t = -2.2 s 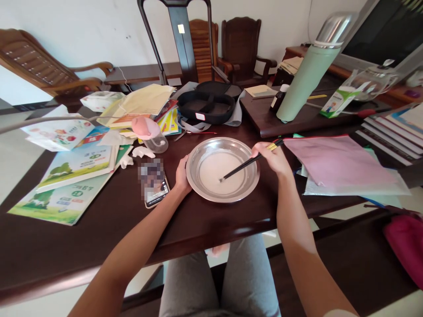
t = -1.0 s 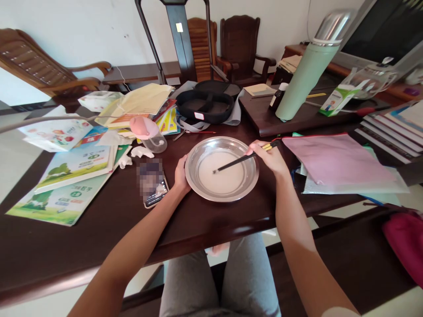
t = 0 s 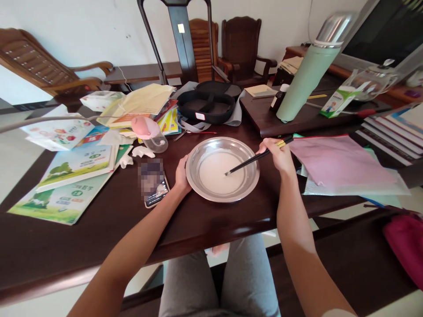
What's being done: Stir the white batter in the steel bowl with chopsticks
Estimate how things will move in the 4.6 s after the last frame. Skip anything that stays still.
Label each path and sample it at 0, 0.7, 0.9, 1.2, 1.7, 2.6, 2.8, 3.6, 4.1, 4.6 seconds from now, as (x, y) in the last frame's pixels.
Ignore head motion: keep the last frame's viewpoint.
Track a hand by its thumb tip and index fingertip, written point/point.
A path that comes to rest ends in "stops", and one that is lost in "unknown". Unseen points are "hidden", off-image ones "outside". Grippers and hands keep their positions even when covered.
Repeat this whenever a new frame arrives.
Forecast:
pair of black chopsticks with gold bands: (258, 157) (261, 154) (247, 156) (251, 159) (249, 154) (260, 156) (247, 156) (254, 152) (259, 157) (246, 159)
right hand: (261, 138)/(259, 152) (264, 136)/(261, 150) (254, 144)/(251, 154) (256, 142)/(254, 155) (255, 142)/(253, 153) (262, 137)/(260, 152) (254, 143)/(251, 154) (258, 140)/(256, 152) (261, 138)/(258, 152) (252, 145)/(250, 155)

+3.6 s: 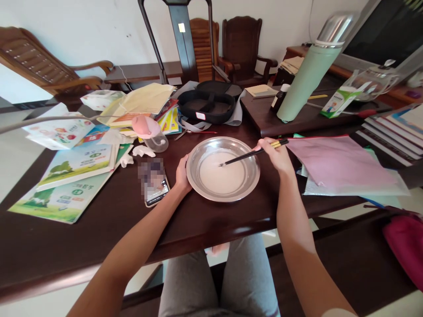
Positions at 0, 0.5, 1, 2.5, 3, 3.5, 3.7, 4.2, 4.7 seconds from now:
pair of black chopsticks with gold bands: (254, 152) (259, 157) (247, 159) (247, 158) (255, 152) (263, 156) (248, 156) (260, 153) (259, 157)
right hand: (259, 140)/(256, 152) (262, 138)/(259, 153) (253, 145)/(251, 155) (252, 145)/(250, 156) (260, 139)/(257, 151) (265, 137)/(262, 152) (254, 144)/(253, 154) (263, 137)/(260, 151) (262, 139)/(259, 153)

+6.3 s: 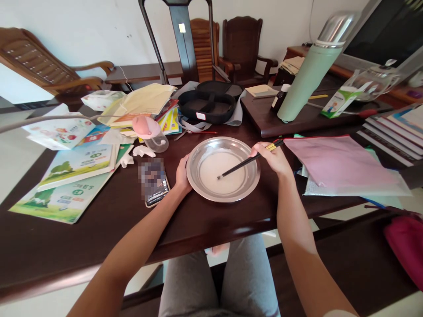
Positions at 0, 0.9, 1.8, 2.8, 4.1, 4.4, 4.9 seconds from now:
pair of black chopsticks with gold bands: (251, 159) (258, 152) (263, 155) (250, 154) (253, 153) (246, 158) (255, 152)
right hand: (255, 144)/(254, 155) (263, 138)/(259, 150) (270, 135)/(263, 152) (256, 142)/(253, 154) (258, 140)/(256, 152) (253, 146)/(251, 156) (262, 139)/(257, 150)

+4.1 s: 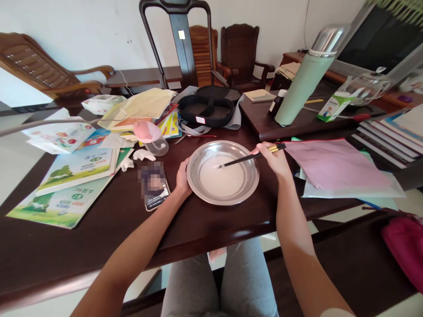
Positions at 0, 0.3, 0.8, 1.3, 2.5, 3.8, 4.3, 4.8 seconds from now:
right hand: (257, 144)/(255, 155) (252, 150)/(250, 159) (261, 143)/(256, 154) (268, 141)/(261, 155) (269, 142)/(262, 156) (259, 145)/(256, 156) (268, 144)/(261, 157) (262, 147)/(258, 160)

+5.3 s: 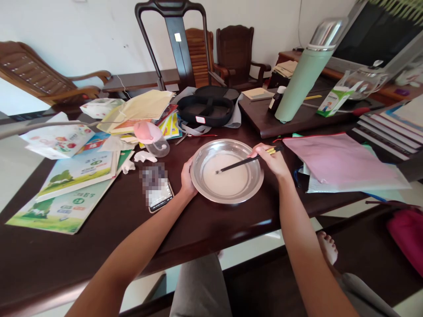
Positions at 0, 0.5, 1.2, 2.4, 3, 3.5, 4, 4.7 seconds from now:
pair of black chopsticks with gold bands: (249, 160) (251, 156) (259, 163) (252, 163) (265, 158) (254, 162) (258, 157) (255, 157)
right hand: (256, 148)/(253, 158) (256, 143)/(253, 154) (266, 146)/(262, 159) (261, 148)/(258, 161) (272, 142)/(265, 156) (262, 147)/(258, 159) (266, 144)/(261, 157) (263, 147)/(258, 157)

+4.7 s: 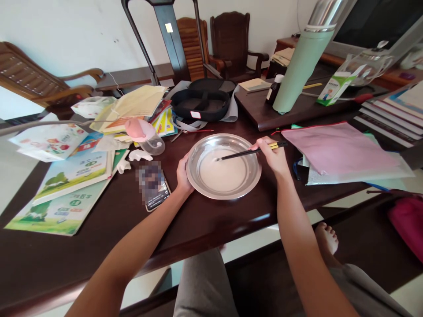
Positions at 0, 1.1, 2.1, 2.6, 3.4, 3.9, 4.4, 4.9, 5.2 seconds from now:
pair of black chopsticks with gold bands: (252, 151) (251, 152) (251, 157) (258, 151) (263, 154) (250, 156) (259, 151) (255, 158) (261, 156)
right hand: (259, 140)/(255, 152) (259, 140)/(255, 152) (259, 140)/(256, 154) (265, 136)/(260, 150) (268, 136)/(262, 152) (258, 142)/(255, 154) (265, 137)/(259, 150) (262, 140)/(257, 154) (267, 136)/(261, 152)

